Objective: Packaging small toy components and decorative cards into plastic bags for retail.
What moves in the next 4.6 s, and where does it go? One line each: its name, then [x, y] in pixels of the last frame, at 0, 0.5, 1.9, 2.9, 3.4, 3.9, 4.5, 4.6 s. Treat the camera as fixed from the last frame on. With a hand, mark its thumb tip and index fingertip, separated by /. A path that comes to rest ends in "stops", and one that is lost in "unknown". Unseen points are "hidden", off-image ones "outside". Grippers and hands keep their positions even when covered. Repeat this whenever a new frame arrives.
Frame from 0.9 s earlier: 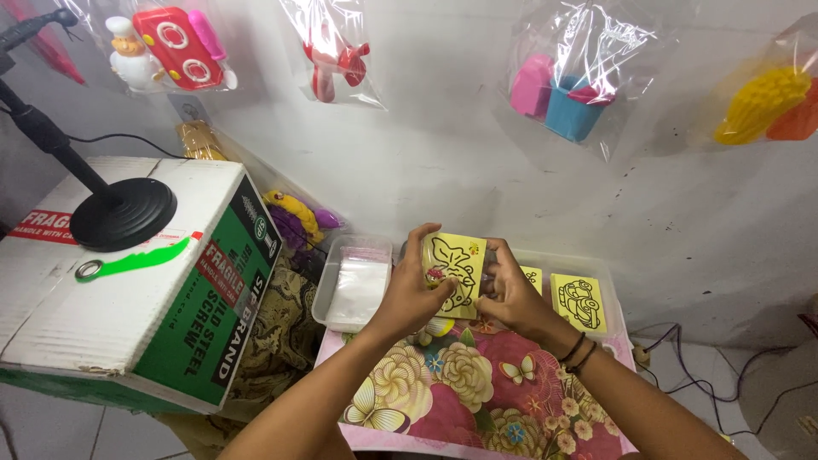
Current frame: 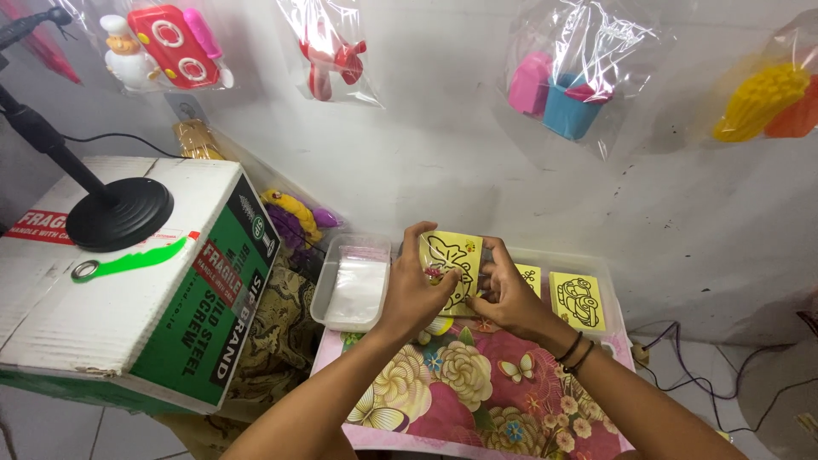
clear bag with yellow picture card and small colorful pieces: [451, 272] [455, 271] [485, 266] [499, 274] [501, 276] [512, 275] [519, 276] [518, 279]
left hand: [456, 277]/[433, 225] [452, 280]/[436, 223] [495, 268]/[468, 225] [507, 286]/[477, 237] [514, 292]/[484, 237] [502, 266]/[474, 224] [495, 252]/[486, 229] [485, 245]/[477, 230]
right hand: [466, 301]/[468, 244] [476, 298]/[475, 243] [513, 292]/[507, 236] [524, 308]/[503, 254] [528, 312]/[509, 259] [534, 305]/[531, 233] [538, 309]/[554, 221] [537, 311]/[551, 223]

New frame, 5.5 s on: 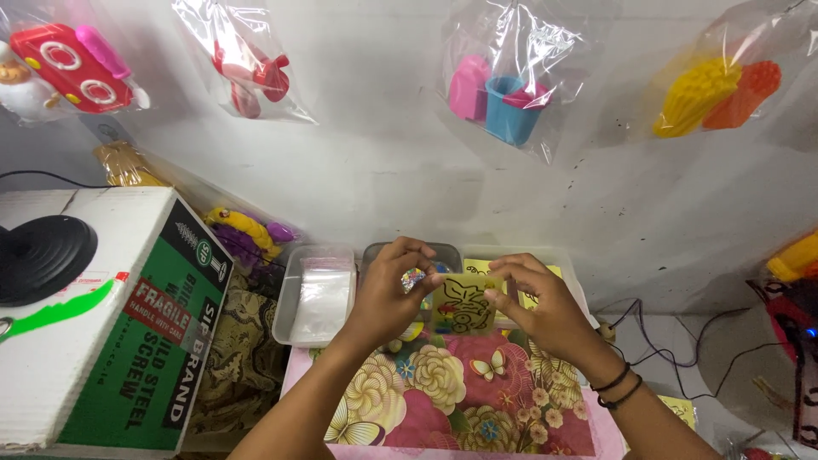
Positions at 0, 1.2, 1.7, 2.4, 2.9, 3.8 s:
clear bag with yellow picture card and small colorful pieces: [464, 303] [466, 307] [468, 314] [468, 306] [529, 289] outside
left hand: [443, 277]/[434, 282] [435, 295]/[444, 261] [432, 295]/[441, 264] [433, 284]/[432, 252] [428, 282]/[421, 248] [360, 312]/[363, 307]
right hand: [489, 295]/[483, 277] [495, 285]/[502, 306] [496, 284]/[499, 305] [495, 298]/[493, 287] [558, 270]/[554, 269] outside

